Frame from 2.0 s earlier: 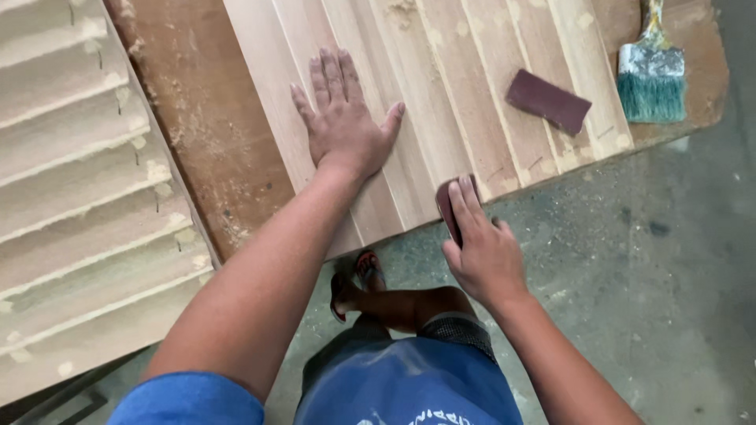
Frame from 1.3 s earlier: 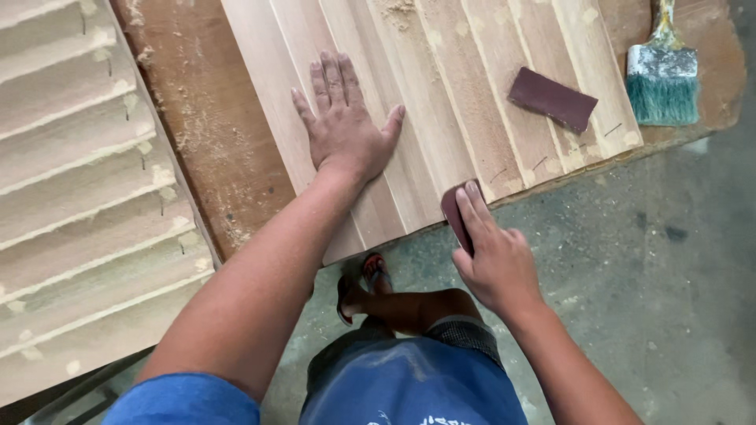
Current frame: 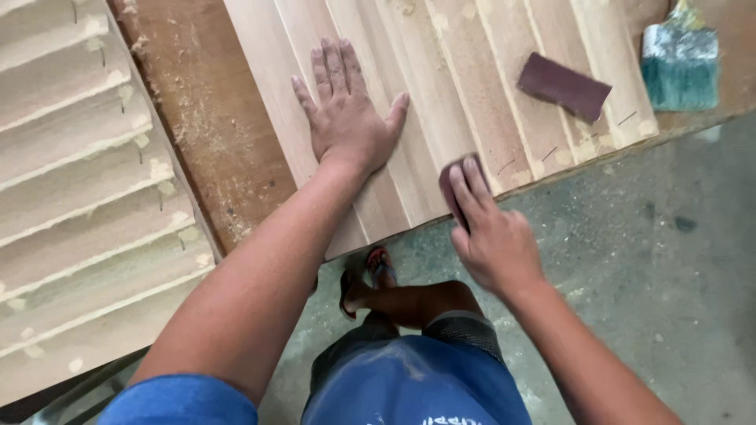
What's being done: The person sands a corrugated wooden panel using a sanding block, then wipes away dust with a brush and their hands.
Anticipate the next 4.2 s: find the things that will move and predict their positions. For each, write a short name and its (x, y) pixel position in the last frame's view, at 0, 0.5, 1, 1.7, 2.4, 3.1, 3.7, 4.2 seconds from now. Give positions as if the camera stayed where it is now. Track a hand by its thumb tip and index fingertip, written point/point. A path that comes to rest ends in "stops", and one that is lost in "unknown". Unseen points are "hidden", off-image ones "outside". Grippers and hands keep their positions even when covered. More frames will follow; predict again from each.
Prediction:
maroon sandpaper piece: (464, 191) (468, 219) (456, 193) (460, 204) (475, 220) (476, 223) (468, 191) (473, 223)
right hand: (456, 220)/(456, 165) (462, 253)/(458, 195) (450, 227)/(446, 166) (455, 239)/(454, 177) (472, 255)/(466, 197) (474, 261)/(466, 199) (459, 224)/(460, 165) (463, 261)/(464, 199)

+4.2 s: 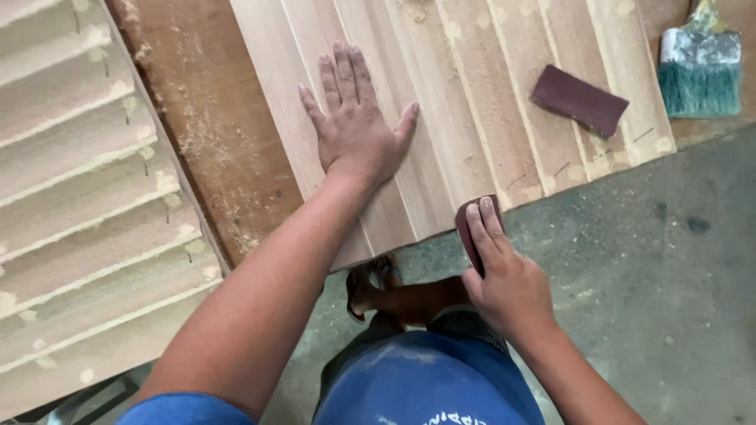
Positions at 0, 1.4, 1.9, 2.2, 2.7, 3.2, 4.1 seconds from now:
maroon sandpaper piece: (480, 233) (473, 228) (471, 206) (475, 194) (487, 225) (478, 195) (475, 194)
right hand: (469, 271)/(470, 208) (436, 280)/(460, 210) (424, 249)/(457, 179) (418, 241)/(456, 173) (436, 287)/(470, 212) (416, 253)/(457, 181) (415, 259)/(460, 173)

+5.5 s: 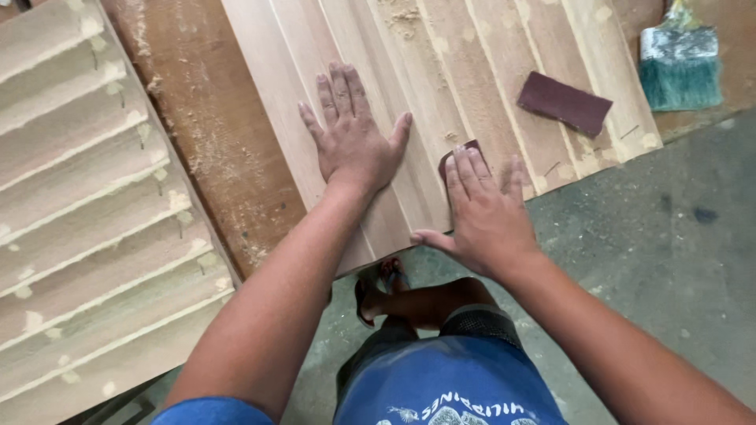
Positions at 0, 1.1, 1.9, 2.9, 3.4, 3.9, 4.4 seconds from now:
maroon sandpaper piece: (465, 178) (457, 173) (445, 158) (564, 179) (635, 129) (601, 154) (663, 90)
maroon sandpaper piece: (565, 104) (565, 104) (565, 104) (565, 104) (565, 104) (580, 75) outside
paintbrush with green bristles: (678, 44) (678, 44) (678, 44) (678, 44) (678, 44) (696, 37) outside
left hand: (410, 114)/(346, 66) (409, 111)/(346, 66) (408, 109)/(357, 63) (431, 115)/(383, 79) (602, 107)/(602, 119) (596, 113)/(545, 75) (673, 9)/(643, 31)
right hand: (407, 237)/(449, 156) (408, 249)/(437, 150) (404, 238)/(427, 130) (581, 194)/(551, 163) (696, 46)/outside (731, 34)/outside outside

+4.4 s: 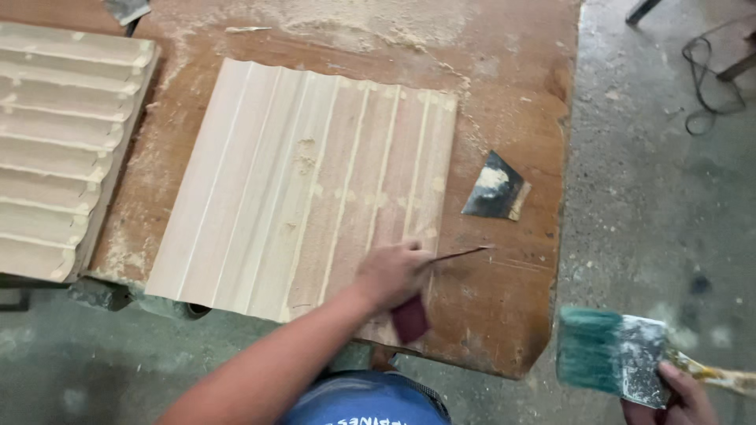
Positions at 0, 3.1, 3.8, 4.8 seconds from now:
corrugated wooden panel, partly sanded: (314, 194) (314, 194) (314, 194) (229, 202)
maroon sandpaper piece: (409, 315) hidden (157, 349) outside
maroon sandpaper piece: (452, 256) (495, 241) stops
paintbrush with green bristles: (650, 360) (230, 369) (392, 252) (392, 252)
left hand: (435, 266)/(426, 269) outside (147, 303)/(135, 284) outside/(8, 229)
right hand: (660, 362)/(652, 341) (270, 373)/(267, 353) (470, 277)/(492, 281) (419, 381)/(429, 383)

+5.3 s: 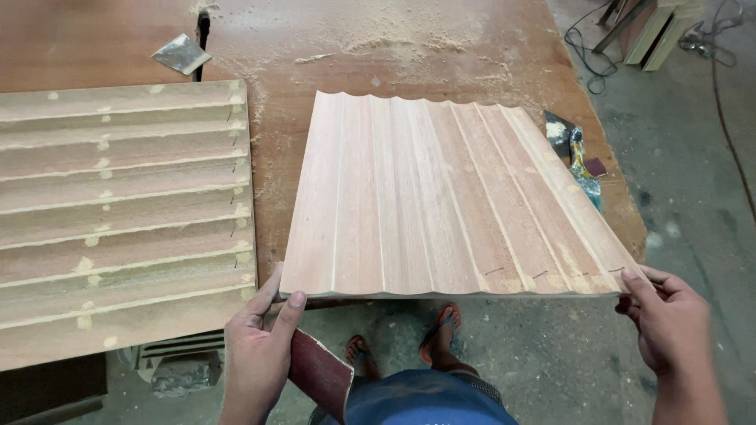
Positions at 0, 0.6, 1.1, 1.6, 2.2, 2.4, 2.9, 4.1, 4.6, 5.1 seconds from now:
corrugated wooden panel, partly sanded: (442, 184) (442, 190) (445, 199) (436, 208) (428, 212) (429, 213) (427, 217) (435, 190) (435, 157) (439, 133)
maroon sandpaper piece: (319, 373) (314, 381) (315, 381) (321, 392) (364, 370) (399, 324) (397, 347) outside outside hidden
left hand: (300, 294)/(284, 267) (292, 303)/(287, 277) (290, 314)/(289, 286) (305, 328)/(299, 295) (390, 302)/(373, 276) (433, 276)/(414, 229) (444, 304)/(419, 247) (285, 369)/(285, 390) outside/(269, 413) (262, 401)/outside
right hand: (628, 271)/(630, 269) (629, 281)/(630, 278) (616, 293)/(617, 289) (582, 302)/(591, 291) (556, 307)/(561, 308) (556, 307)/(560, 308) (555, 310)/(552, 315) (545, 277)/(513, 267) (584, 202)/(551, 186) (608, 158)/(553, 155)

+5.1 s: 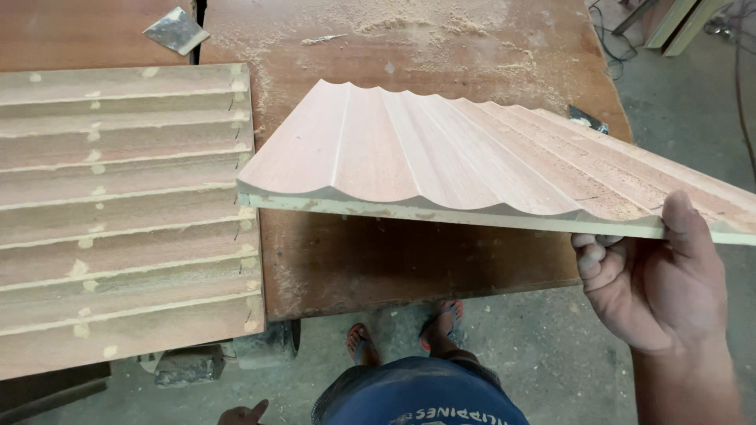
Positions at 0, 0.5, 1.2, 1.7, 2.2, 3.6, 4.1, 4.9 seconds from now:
corrugated wooden panel, partly sanded: (472, 144) (477, 161) (446, 198) (447, 200) (453, 191) stops
maroon sandpaper piece: hidden hidden outside outside (421, 266) (468, 260) (460, 223) (465, 306)
left hand: (267, 394)/(255, 418) (260, 391)/(244, 413) (259, 405)/(237, 423) (290, 406)/(281, 419) (427, 273)/(423, 259) (511, 287)/(468, 236) (529, 241)/(462, 207) (536, 335)/(482, 291)
right hand: (675, 192)/(602, 176) (637, 229)/(591, 207) (509, 302)/(482, 304) (503, 299)/(494, 307) (496, 170)/(505, 151) (454, 151)/(466, 125) stops

